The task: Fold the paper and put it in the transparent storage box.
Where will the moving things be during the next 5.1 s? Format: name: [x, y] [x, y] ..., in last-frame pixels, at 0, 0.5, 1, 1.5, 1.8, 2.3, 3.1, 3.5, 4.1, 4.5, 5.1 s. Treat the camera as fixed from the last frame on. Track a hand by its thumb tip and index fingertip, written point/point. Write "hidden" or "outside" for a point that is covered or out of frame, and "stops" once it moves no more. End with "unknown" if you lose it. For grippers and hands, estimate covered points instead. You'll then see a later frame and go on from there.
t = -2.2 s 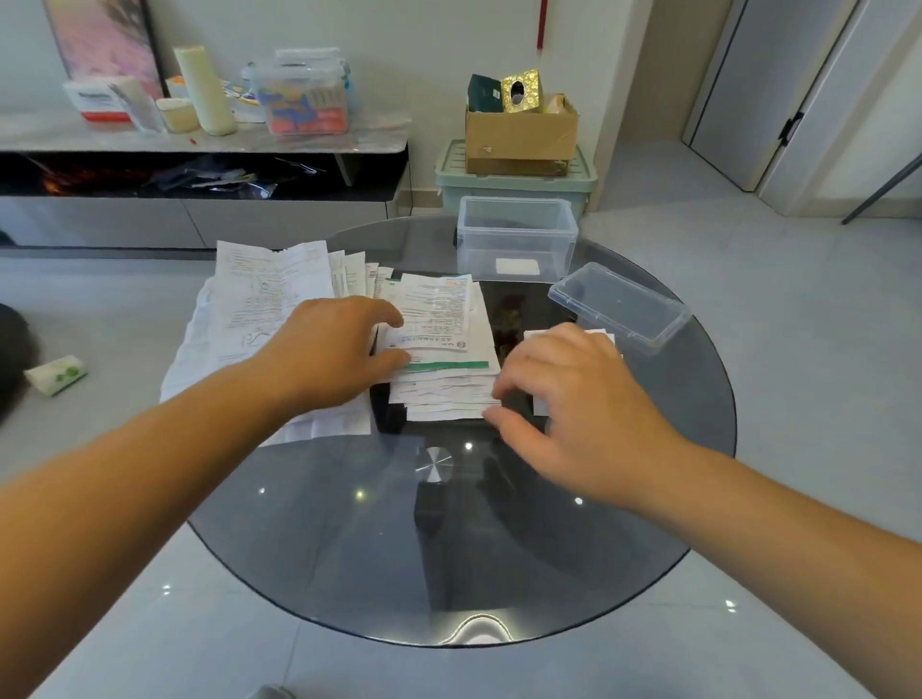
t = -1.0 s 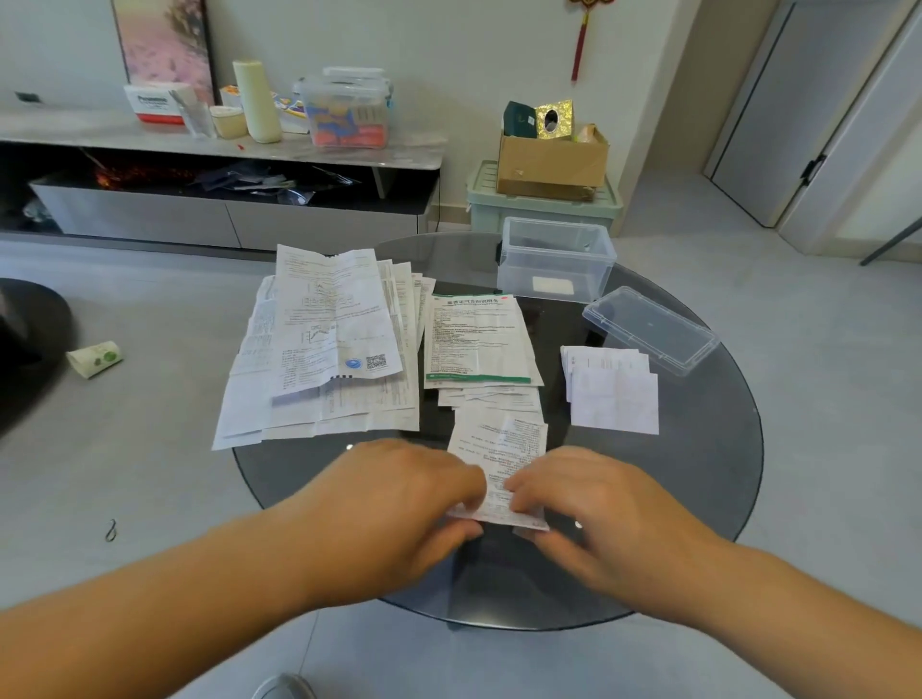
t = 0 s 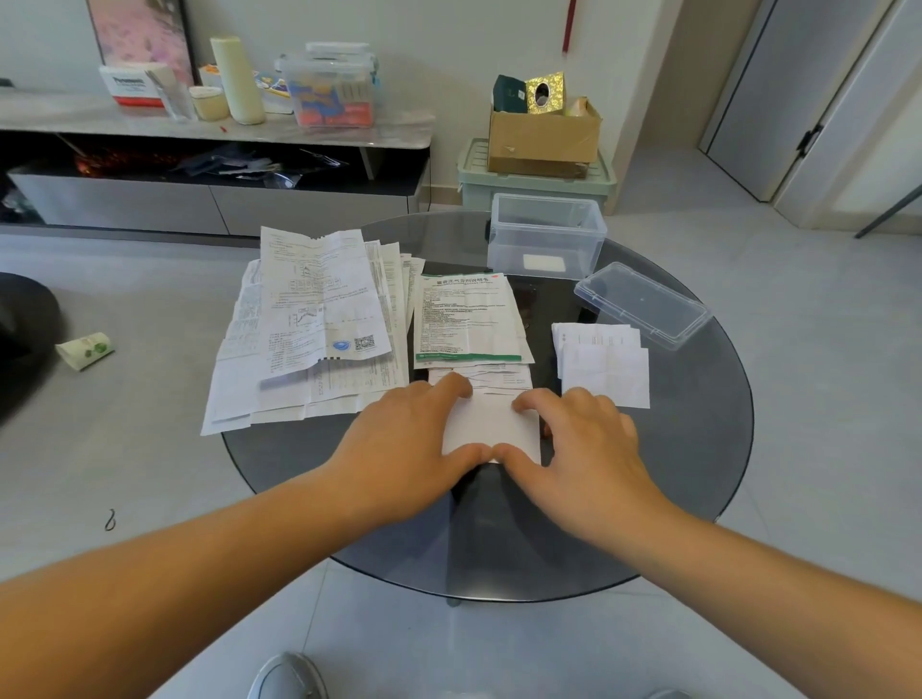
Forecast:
small white printed leaflet: [491, 428] [493, 431] [507, 463] [501, 460] [499, 462] [489, 464] [496, 445] [498, 437] [498, 446] [497, 441] [523, 482]
left hand: [496, 439]/[470, 386] [457, 439]/[478, 407] [495, 482]/[496, 441] [497, 452]/[503, 432] [471, 421]/[496, 429] [437, 441]/[481, 444] [512, 459]/[476, 454] [518, 455]/[454, 432] [467, 448]/[471, 406] [481, 445]/[488, 406] [514, 462]/[510, 433]
right hand: [496, 432]/[511, 390] [519, 444]/[526, 395] [521, 432]/[538, 391] [517, 449]/[524, 420] [521, 431]/[532, 412] [490, 541]/[492, 451] [519, 436]/[518, 450] [504, 447]/[509, 417] [513, 463]/[514, 417] [506, 462]/[521, 425] [529, 466]/[527, 444]

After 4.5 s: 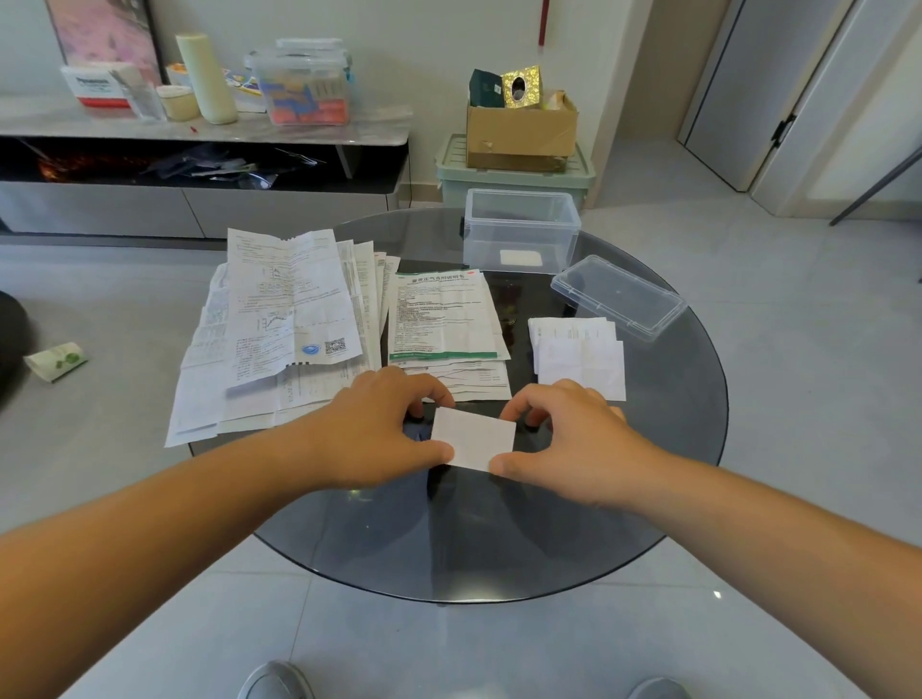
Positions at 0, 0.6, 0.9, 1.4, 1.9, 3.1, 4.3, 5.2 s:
small white printed leaflet: [473, 440] [499, 480] [507, 481] [508, 482] [565, 394] [581, 370] stops
leaflet with green stripes: [445, 316] [445, 316] [445, 316] [445, 316] [445, 316] [445, 316] [454, 307] [458, 457]
left hand: [456, 445]/[463, 404] [490, 461]/[485, 432] [513, 493]/[510, 444] [518, 503]/[487, 447] [561, 407]/[537, 384] [476, 351]/[456, 302] [436, 335]/[436, 329] [448, 486]/[429, 475]
right hand: [482, 461]/[497, 423] [505, 463]/[503, 442] [506, 467]/[508, 451] [506, 470]/[511, 460] [573, 391]/[581, 376] [574, 365]/[588, 344] [529, 380]/[542, 347] [499, 456]/[510, 461]

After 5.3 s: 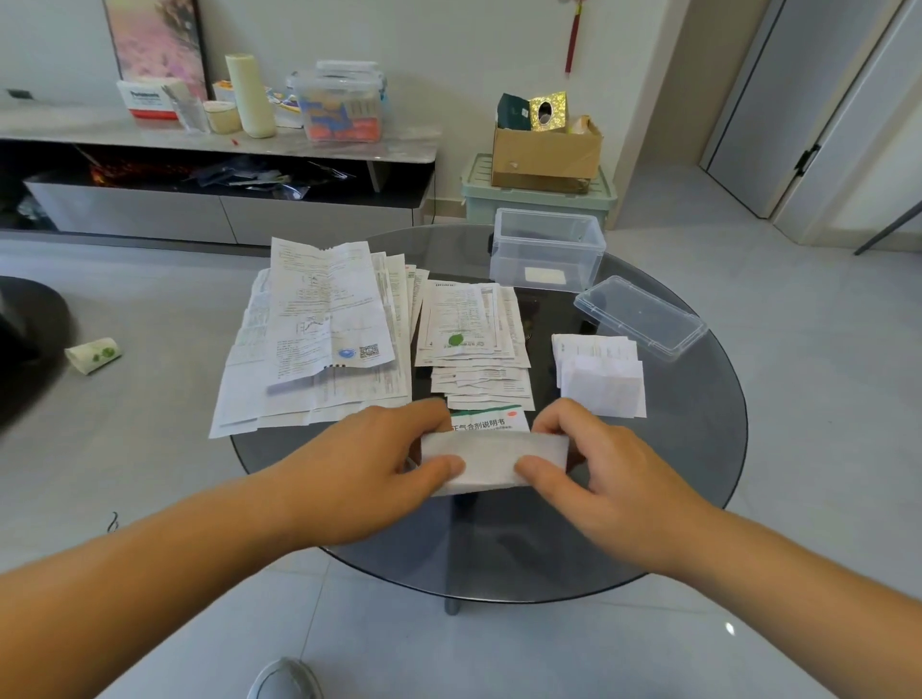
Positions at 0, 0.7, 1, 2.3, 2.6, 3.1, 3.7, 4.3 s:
leaflet with green stripes: [491, 454] [482, 443] [480, 453] [495, 421] [500, 455] [493, 449] [492, 454] [504, 470]
left hand: [467, 456]/[448, 459] [473, 460]/[456, 390] [464, 482]/[458, 405] [518, 468]/[510, 380] [485, 475]/[475, 475] [491, 470]/[467, 436] [485, 477]/[489, 422] [498, 489]/[483, 437]
right hand: [516, 466]/[527, 448] [482, 453]/[511, 380] [499, 465]/[515, 402] [514, 436]/[514, 432] [504, 480]/[506, 467] [493, 458]/[505, 424] [505, 466]/[530, 417] [507, 464]/[512, 410]

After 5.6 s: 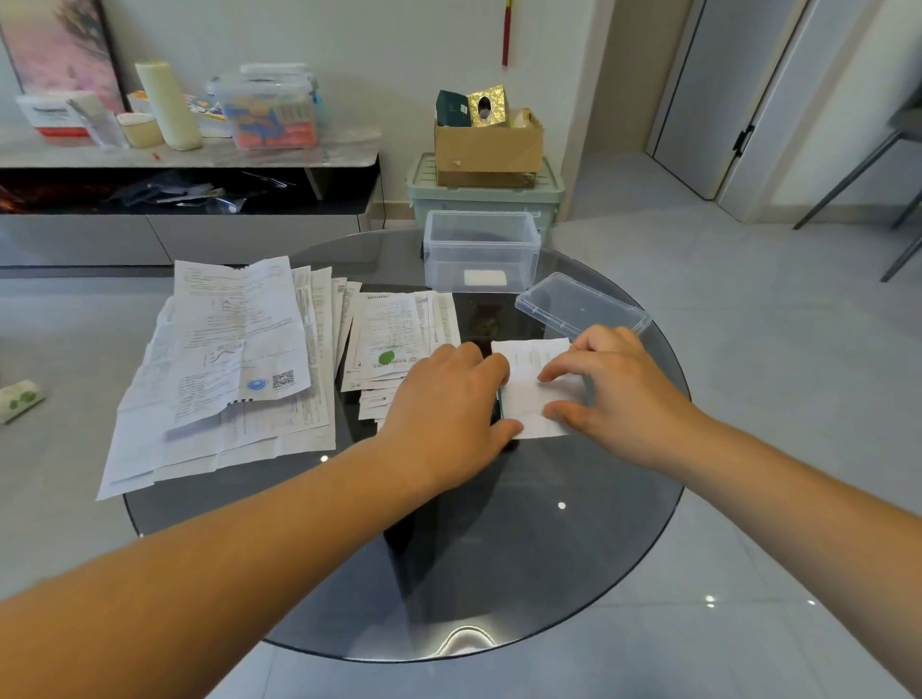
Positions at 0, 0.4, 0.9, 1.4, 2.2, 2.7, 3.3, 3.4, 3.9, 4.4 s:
left hand: [529, 411]/[509, 367] [542, 416]/[517, 372] [540, 417]/[500, 362] [517, 419]/[485, 374] [526, 470]/[527, 435] [524, 475]/[532, 425] [532, 459]/[528, 404] [530, 457]/[525, 402] [452, 375]/[435, 351] [393, 381]/[382, 326]
right hand: [541, 405]/[536, 375] [552, 399]/[550, 373] [545, 400]/[549, 365] [543, 403]/[546, 366] [536, 424]/[518, 400] [571, 427]/[557, 398] [563, 404]/[558, 365] [560, 408]/[561, 360] [554, 388]/[561, 353] [400, 363]/[401, 340]

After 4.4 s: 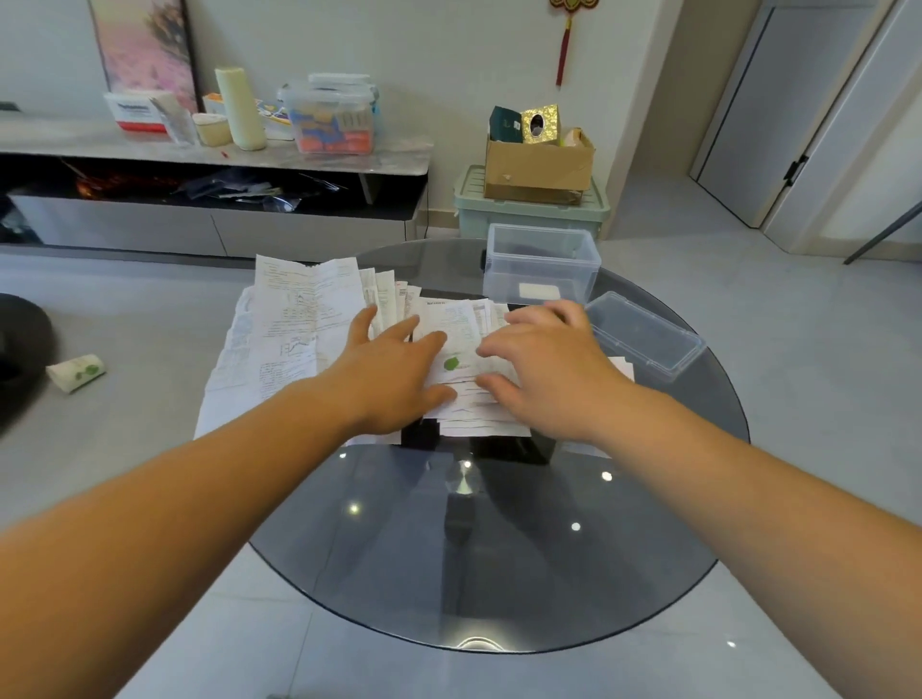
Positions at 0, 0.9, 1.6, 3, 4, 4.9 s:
small leaflet with green round logo: [455, 342] [450, 375] [483, 492] [460, 502] [492, 488] [491, 508]
left hand: [457, 384]/[447, 331] [473, 423]/[462, 332] [461, 478]/[449, 492] [468, 495]/[445, 449] [468, 473]/[460, 477] [487, 516]/[479, 481]
right hand: [471, 367]/[469, 346] [477, 393]/[476, 397] [488, 532]/[498, 442] [477, 498]/[459, 483] [487, 492]/[492, 483] [504, 523]/[505, 487]

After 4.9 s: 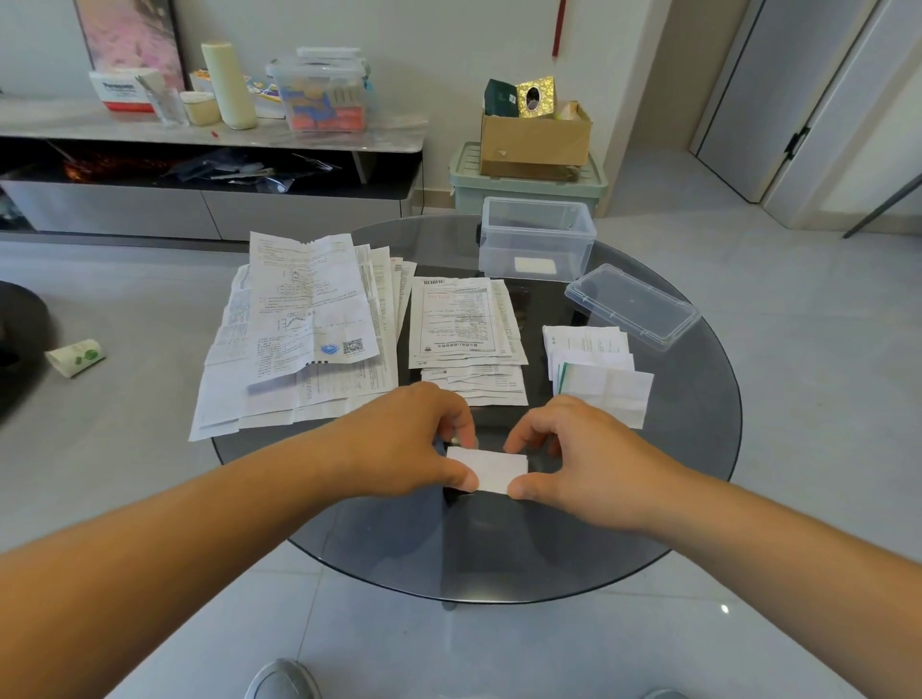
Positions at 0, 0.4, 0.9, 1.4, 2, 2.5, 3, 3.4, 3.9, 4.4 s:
small leaflet with green round logo: [487, 470] [522, 460] [610, 413] [600, 415] [597, 407] hidden hidden hidden hidden hidden
stack of folded white papers: [588, 353] [588, 353] [588, 353] [588, 353] [600, 370] [596, 374] [598, 377] [606, 385] [618, 378] [608, 369]
left hand: [484, 479]/[475, 447] [519, 464]/[502, 437] [582, 416]/[557, 403] [593, 407]/[559, 399] [599, 406]/[580, 377] [590, 414]/[562, 342] [597, 405]/[579, 340] [594, 394]/[589, 345] [607, 388]/[611, 331] [594, 379]/[591, 352]
right hand: [500, 485]/[501, 452] [531, 467]/[534, 454] [624, 424]/[643, 409] [611, 406]/[632, 389] [601, 413]/[604, 389] [589, 415]/[563, 331] [590, 421]/[559, 344] [587, 418]/[573, 363] [597, 389]/[588, 365] [595, 385]/[587, 363]

